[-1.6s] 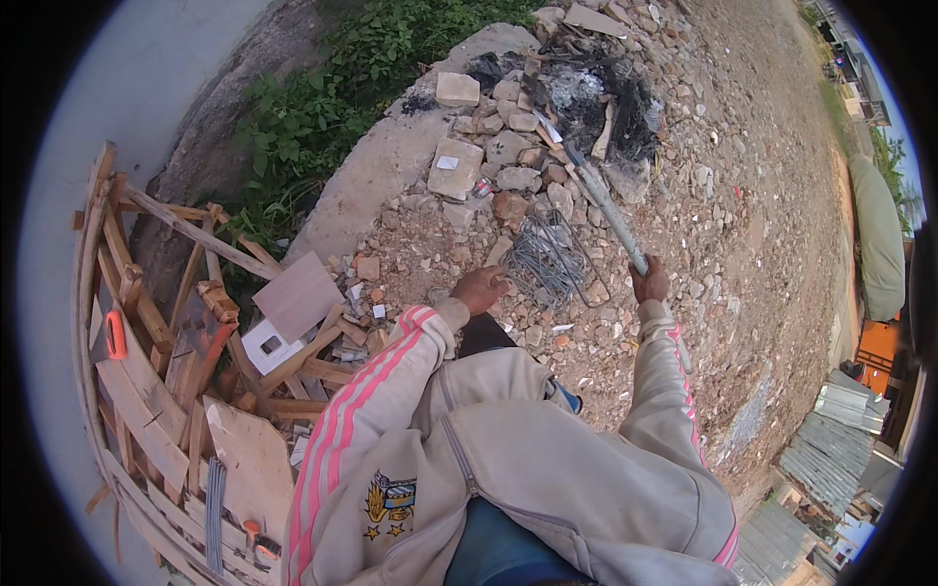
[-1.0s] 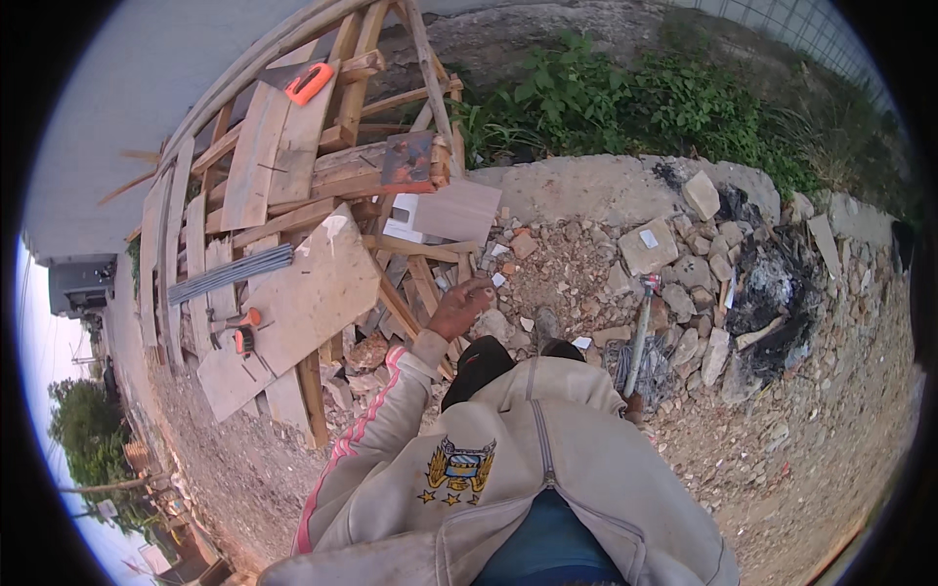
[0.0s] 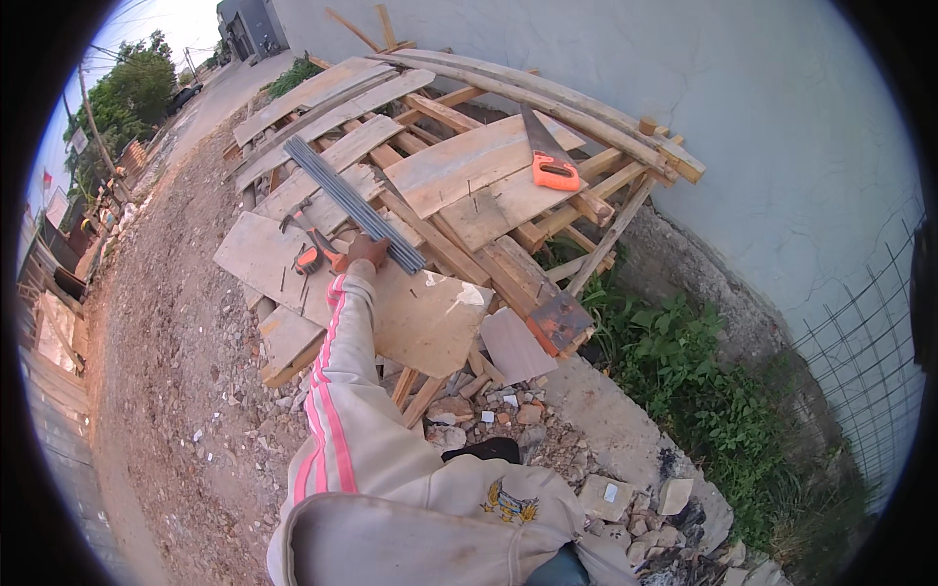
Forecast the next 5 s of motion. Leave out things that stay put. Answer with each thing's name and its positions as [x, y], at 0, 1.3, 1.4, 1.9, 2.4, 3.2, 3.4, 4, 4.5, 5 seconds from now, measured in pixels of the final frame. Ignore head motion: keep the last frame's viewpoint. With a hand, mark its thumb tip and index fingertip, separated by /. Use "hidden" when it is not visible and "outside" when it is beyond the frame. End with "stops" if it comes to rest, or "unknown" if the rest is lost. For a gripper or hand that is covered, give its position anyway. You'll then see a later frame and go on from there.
white pipe rebar bender with blue head: hidden hidden hidden hidden hidden [655, 391] [656, 377] [671, 348] [668, 365] [663, 403]
thin steel rebar rod: hidden [450, 188] [477, 197] [497, 210] [499, 221] [514, 242] [508, 233] [505, 230] [507, 226] [507, 221]
left hand: [389, 238]/[376, 251] [467, 183]/[464, 192] [485, 193]/[479, 201] [511, 221]/[498, 227] [509, 234]/[503, 242] [521, 241]/[512, 247] [519, 241]/[513, 247] [516, 238]/[507, 246] [520, 237]/[510, 246] [526, 237]/[518, 242]
right hand: [606, 466]/[616, 467] [660, 431]/[668, 431] [663, 434]/[671, 434] [669, 438]/[676, 438] [674, 438]/[681, 439] [678, 437]/[688, 431] [683, 409]/[695, 402] [686, 364]/[694, 352] [688, 379]/[691, 368] [676, 430]/[681, 423]

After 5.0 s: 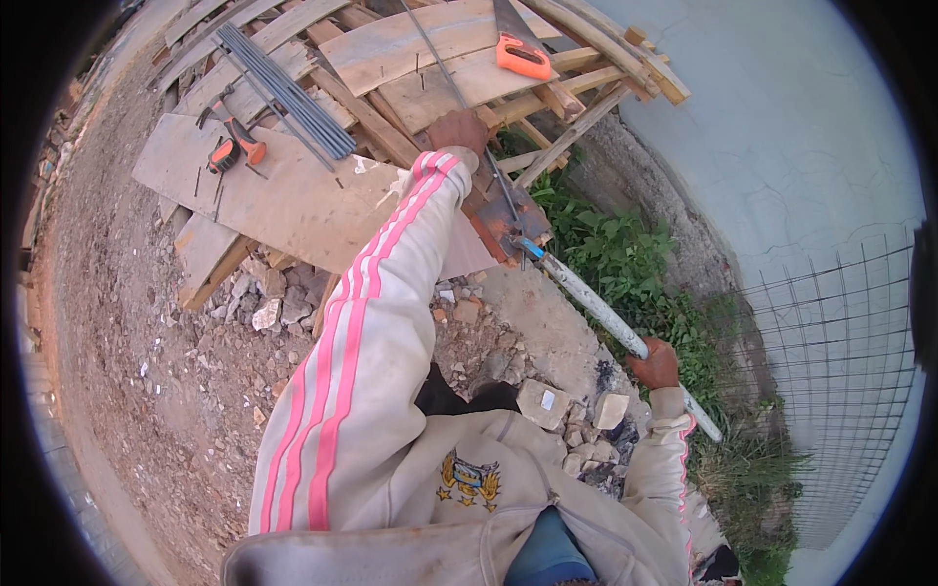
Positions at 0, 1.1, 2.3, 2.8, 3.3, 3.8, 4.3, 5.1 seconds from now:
white pipe rebar bender with blue head: [616, 325] [545, 425] [483, 403] [409, 395] [388, 377] [363, 355] [390, 396] [389, 554]
thin steel rebar rod: [459, 103] [473, 116] [484, 107] [492, 105] [484, 103] [488, 108] [484, 91] outside
left hand: [480, 123]/[470, 127] [482, 110]/[466, 106] [508, 125]/[498, 126] [528, 139]/[523, 133] [520, 139]/[512, 132] [510, 132]/[516, 119] [517, 118]/[527, 110] outside
right hand: [628, 357]/[633, 349] [539, 511]/[556, 510] [379, 530]/[386, 540] [262, 462]/[274, 478] [228, 432]/[235, 439] [240, 436]/[259, 449] [286, 480]/[299, 486] [269, 510]/[273, 514]

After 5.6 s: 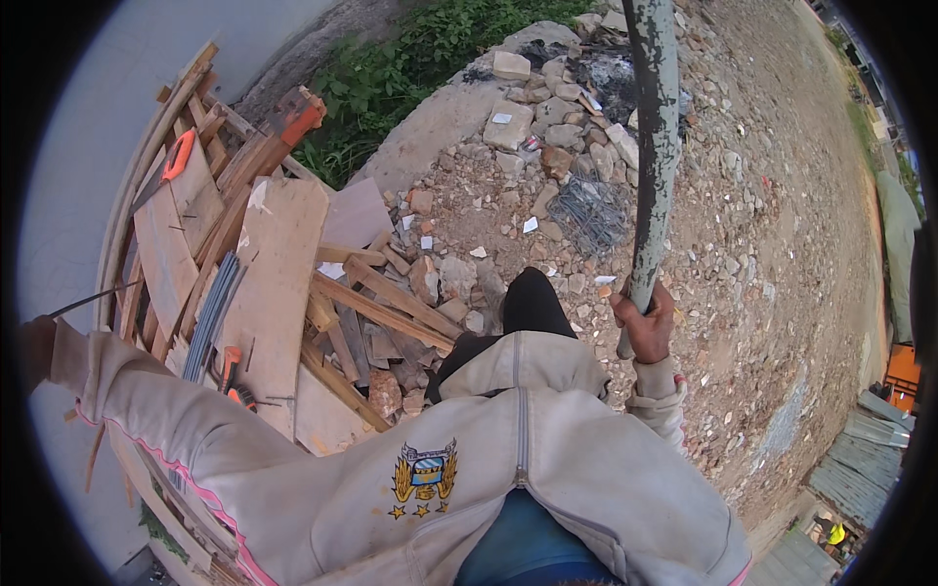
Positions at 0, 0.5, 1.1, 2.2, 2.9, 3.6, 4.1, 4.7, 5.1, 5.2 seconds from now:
white pipe rebar bender with blue head: [657, 146] [695, 63] [471, 58] [344, 42] [305, 72] [320, 62] stops
thin steel rebar rod: [87, 216] [68, 198] [343, 99] [331, 92] [304, 110] [320, 101] [312, 106] [313, 109] [305, 116] [314, 107]
right hand: [612, 299]/[620, 291] [609, 191]/[621, 198] [529, 123]/[533, 115] [414, 36]/[418, 25] [379, 54]/[384, 41] [383, 56]/[393, 46] [387, 54]/[396, 44] stops

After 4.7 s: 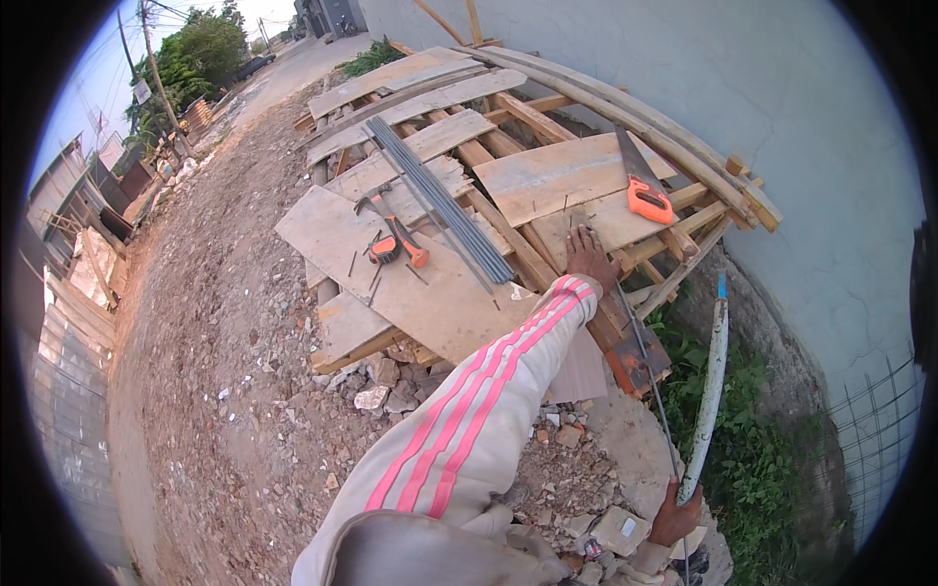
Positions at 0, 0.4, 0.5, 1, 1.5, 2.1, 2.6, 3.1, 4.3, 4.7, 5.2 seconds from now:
white pipe rebar bender with blue head: [709, 403] [703, 402] [707, 407] [727, 462] [731, 449] [731, 420] [734, 426] [702, 486] [616, 541] [593, 537] [589, 539]
thin steel rebar rod: [655, 390] [649, 381] [654, 394] [655, 413] [650, 406] [648, 399] [650, 402] [637, 416] [608, 412] [604, 395] [623, 368]
left hand: [619, 260]/[591, 230] [616, 257]/[589, 228] [615, 257]/[587, 227] [616, 255]/[589, 226] [616, 256]/[588, 225] [616, 257]/[589, 226] [619, 257]/[591, 224] [624, 260]/[593, 226] [639, 278]/[621, 255] [635, 277]/[613, 249] [630, 274]/[609, 236]
right hand: [677, 480]/[694, 487] [669, 483]/[681, 488] [671, 487]/[684, 493] [735, 536]/[750, 533] [759, 480]/[771, 465] [773, 427]/[776, 413] [773, 429]/[780, 426] [720, 522]/[729, 518] [587, 564]/[602, 571] [563, 559]/[579, 567] [570, 550]/[587, 554]

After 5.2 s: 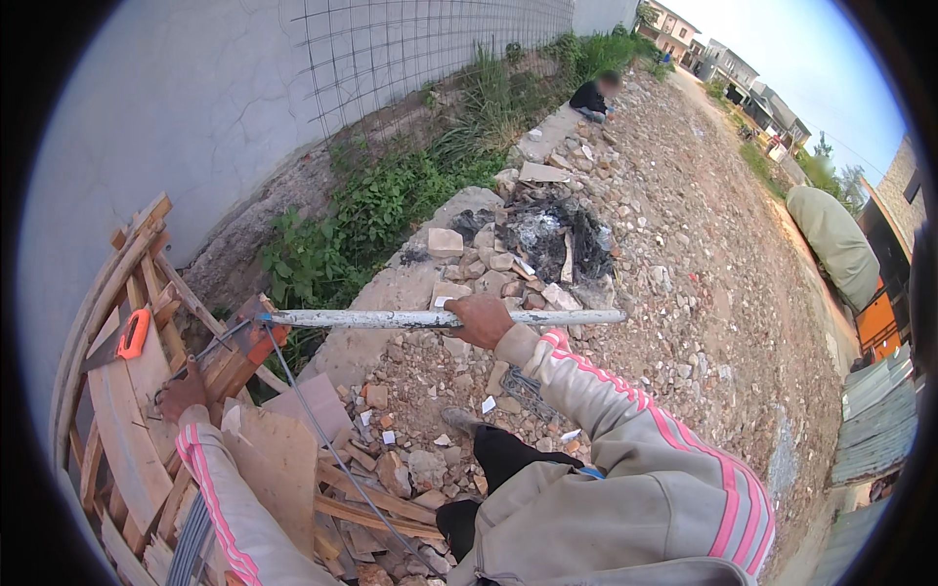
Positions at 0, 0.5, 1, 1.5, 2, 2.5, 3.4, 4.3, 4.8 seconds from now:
white pipe rebar bender with blue head: [437, 318] [372, 313] [335, 373] [330, 285] [309, 247] [296, 260] [294, 270] [338, 227] [317, 231]
thin steel rebar rod: [278, 356] [287, 355] [305, 348] [243, 277] [266, 304] [267, 312] [279, 320] [288, 322] [289, 321]
left hand: [192, 360]/[166, 387] [192, 368]/[171, 386] [188, 375]/[170, 379] [117, 370]/[110, 386] [265, 470]/[264, 470] [270, 446]/[260, 449] [241, 370]/[235, 374] stops
right hand: [455, 330]/[451, 312] [424, 349]/[426, 332] [347, 436]/[337, 426] [321, 342]/[325, 338] [339, 271]/[351, 265] [330, 274]/[340, 268] [334, 282]/[345, 275] [353, 221]/[344, 211] [328, 216]/[320, 211]

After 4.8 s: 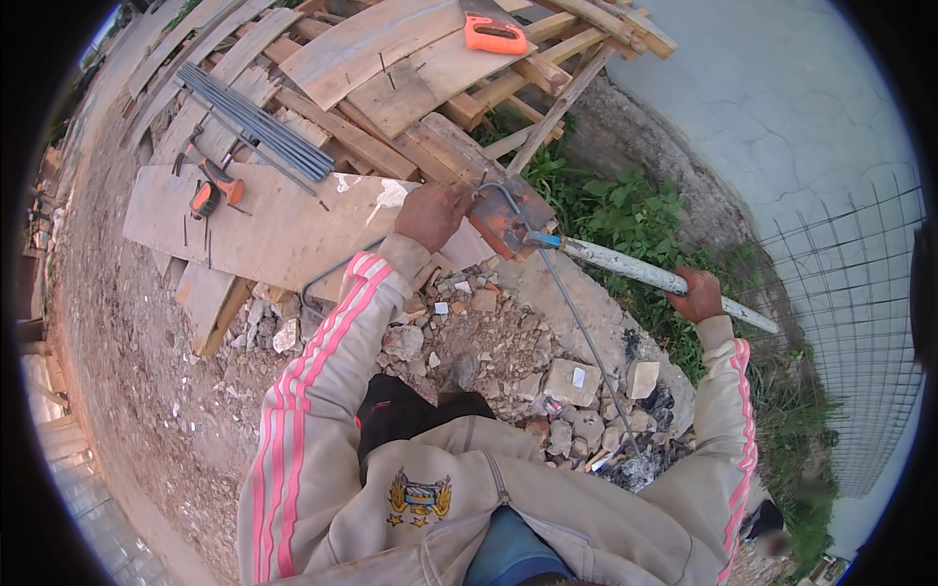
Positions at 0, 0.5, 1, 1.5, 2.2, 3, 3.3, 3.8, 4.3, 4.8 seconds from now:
white pipe rebar bender with blue head: [652, 275] [649, 248] [652, 259] [641, 316] [585, 392] [598, 386] [596, 386] [571, 410] [557, 420] [549, 435]
thin steel rebar rod: [539, 251] [540, 249] [540, 249] [537, 247] [524, 245] [383, 318] [470, 280] [475, 269] [467, 270] [459, 272]
left hand: [468, 203]/[466, 195] [469, 202]/[468, 196] [469, 204]/[466, 198] [474, 193]/[468, 190] [492, 177]/[487, 173] [410, 428]/[461, 360] [361, 427]/[358, 362] [328, 377]/[326, 308] [322, 360]/[331, 312] [317, 345]/[322, 327]
right hand: [668, 290]/[675, 279] [669, 257]/[673, 242] [671, 267]/[676, 256] [651, 335]/[662, 323] [576, 399]/[593, 400] [585, 395]/[606, 396] [586, 400]/[604, 401] [554, 399]/[583, 411] [539, 397]/[569, 416] [533, 394]/[561, 414]

